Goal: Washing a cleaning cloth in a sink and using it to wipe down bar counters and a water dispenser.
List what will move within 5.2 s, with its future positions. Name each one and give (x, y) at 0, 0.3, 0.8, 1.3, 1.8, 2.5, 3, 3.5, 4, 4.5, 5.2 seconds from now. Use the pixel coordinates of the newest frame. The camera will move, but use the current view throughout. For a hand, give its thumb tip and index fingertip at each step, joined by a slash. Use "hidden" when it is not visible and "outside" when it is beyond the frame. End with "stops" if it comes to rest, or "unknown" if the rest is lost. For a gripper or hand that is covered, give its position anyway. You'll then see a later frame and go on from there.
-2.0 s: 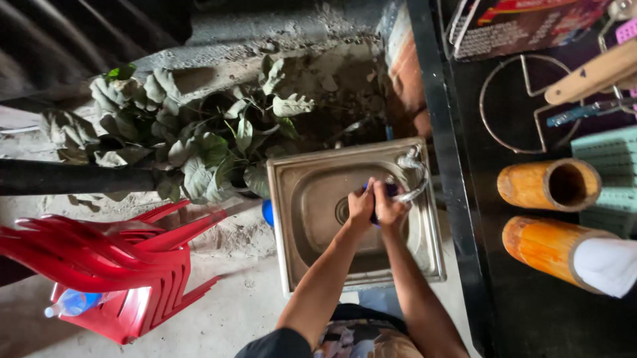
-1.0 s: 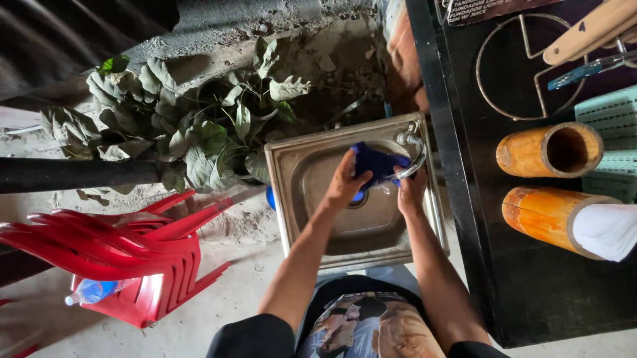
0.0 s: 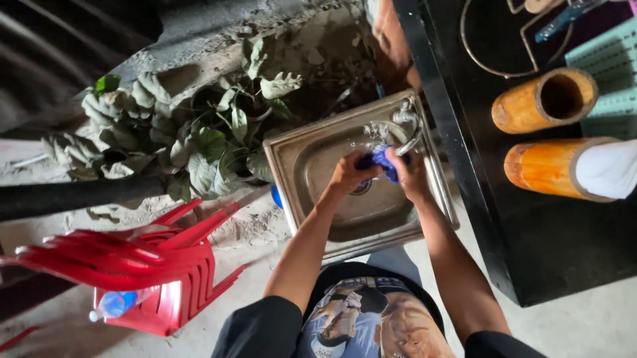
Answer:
blue cleaning cloth: (380, 161) (381, 162) (383, 169) (375, 172) (380, 168) (389, 169) (375, 174) (385, 173) (395, 171) (389, 174) (373, 190)
left hand: (379, 170)/(370, 164) (367, 152)/(371, 155) (391, 164)/(383, 155) (370, 147)/(376, 154) (370, 144)/(385, 153) (390, 158)/(389, 160) (372, 146)/(384, 148) (389, 156)/(385, 158) (395, 153)/(400, 160) (389, 147)/(386, 159) (364, 173)/(368, 185)
right hand: (391, 154)/(390, 153) (399, 148)/(405, 146) (372, 159)/(382, 169) (377, 168)/(374, 167) (383, 179)/(386, 144) (384, 166)/(388, 162) (374, 188)/(380, 146) (385, 166)/(390, 163) (418, 109)/(415, 117) (413, 105)/(412, 108) (401, 155)/(397, 145)

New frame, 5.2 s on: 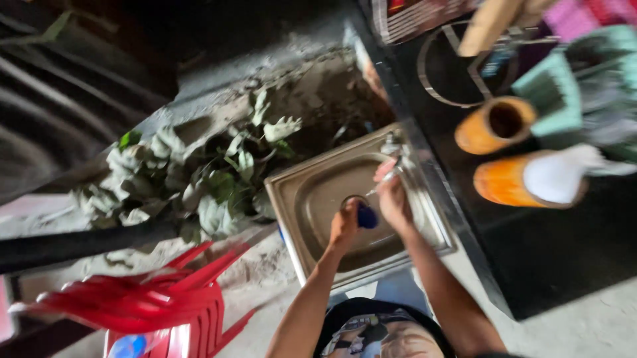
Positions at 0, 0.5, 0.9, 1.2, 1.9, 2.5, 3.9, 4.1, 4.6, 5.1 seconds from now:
blue cleaning cloth: (365, 215) (360, 228) (356, 240) (351, 252) (350, 248) hidden outside outside outside outside
left hand: (354, 199)/(361, 211) (356, 220)/(357, 215) (351, 244)/(359, 240) (352, 225)/(364, 251) (359, 251)/(354, 240) (359, 275)/(346, 275) outside outside outside outside
right hand: (385, 180)/(380, 171) (352, 237)/(359, 229) (350, 253)/(354, 244) (345, 267)/(371, 241) (331, 286)/(350, 267) (348, 289)/(352, 283) outside outside outside outside

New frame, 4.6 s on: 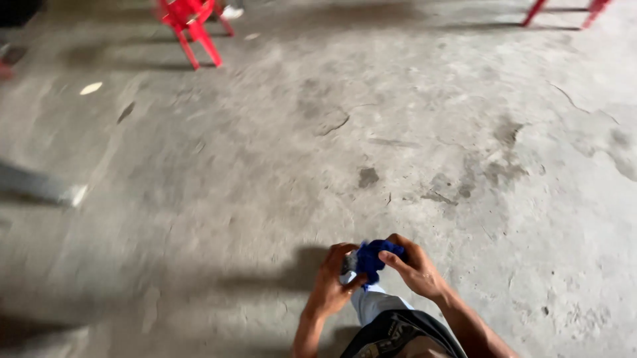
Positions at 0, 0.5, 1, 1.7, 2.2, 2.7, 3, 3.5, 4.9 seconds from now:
blue cleaning cloth: (374, 259) (336, 134) (375, 86) (587, 81) outside outside outside outside outside
left hand: (365, 273)/(358, 249) (330, 137)/(334, 130) (358, 84)/(370, 85) (556, 55)/(567, 55) outside outside outside outside outside
right hand: (382, 251)/(380, 251) (353, 99)/(361, 105) (406, 90)/(405, 91) (602, 92)/(616, 90) outside outside outside outside outside

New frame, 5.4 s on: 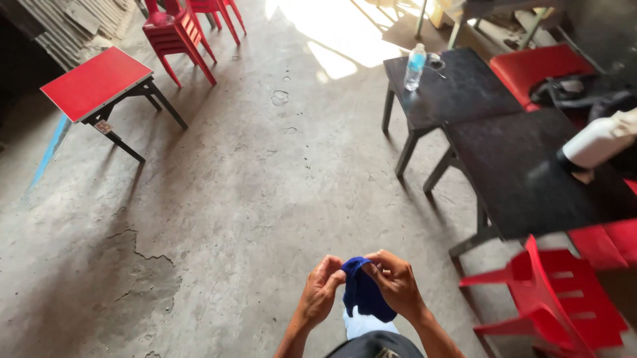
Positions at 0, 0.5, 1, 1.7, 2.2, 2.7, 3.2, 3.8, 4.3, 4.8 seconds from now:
blue cleaning cloth: (364, 288) (308, 130) (309, 35) outside outside outside outside outside outside outside
left hand: (344, 274)/(346, 269) (308, 132)/(313, 128) (301, 43)/(309, 23) outside outside outside outside outside outside outside
right hand: (366, 265)/(363, 266) (312, 113)/(314, 99) (324, 34)/(326, 48) outside outside outside outside outside outside outside

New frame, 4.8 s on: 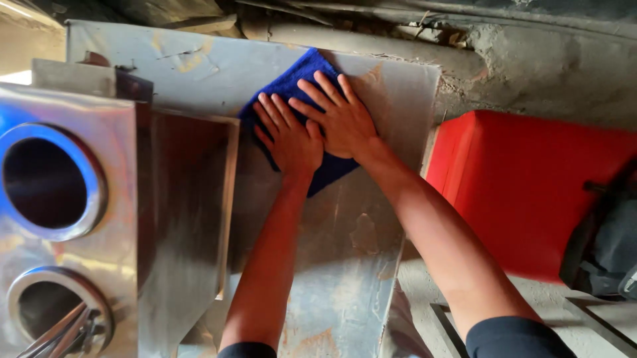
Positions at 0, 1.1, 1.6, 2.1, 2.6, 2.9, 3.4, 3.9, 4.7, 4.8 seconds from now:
blue cleaning cloth: (304, 119) (267, 94) (332, 151) (326, 259) (287, 287) (269, 317) (264, 337) (272, 245) outside outside
left hand: (311, 119)/(273, 96) (271, 91)/(227, 79) (352, 175)/(318, 153) (344, 287)/(309, 275) outside outside (275, 327)/(237, 345) (288, 247)/(251, 234) outside outside
right hand: (310, 127)/(292, 101) (267, 98)/(240, 76) (349, 174)/(325, 146) (340, 277)/(302, 253) (305, 316)/(266, 296) (293, 343)/(253, 330) (286, 341)/(254, 343) (286, 250)/(253, 228) outside outside

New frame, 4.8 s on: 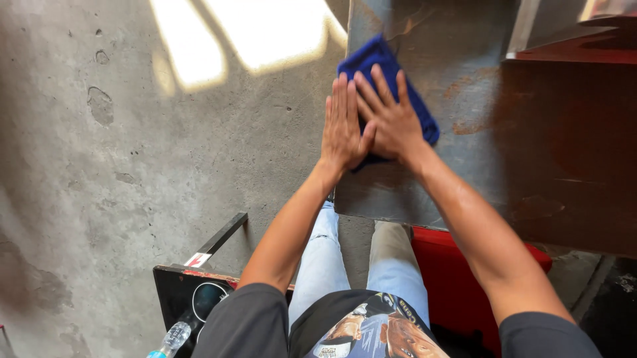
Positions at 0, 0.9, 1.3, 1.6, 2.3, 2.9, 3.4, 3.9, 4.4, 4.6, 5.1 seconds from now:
blue cleaning cloth: (386, 101) (512, 200) (614, 258) outside outside outside outside hidden hidden hidden hidden
left hand: (375, 122)/(349, 84) (504, 211)/(527, 173) (601, 250)/(626, 191) outside outside outside outside unknown
right hand: (357, 120)/(351, 84) (523, 195)/(536, 184) (598, 265)/(618, 240) outside outside outside outside outside unknown

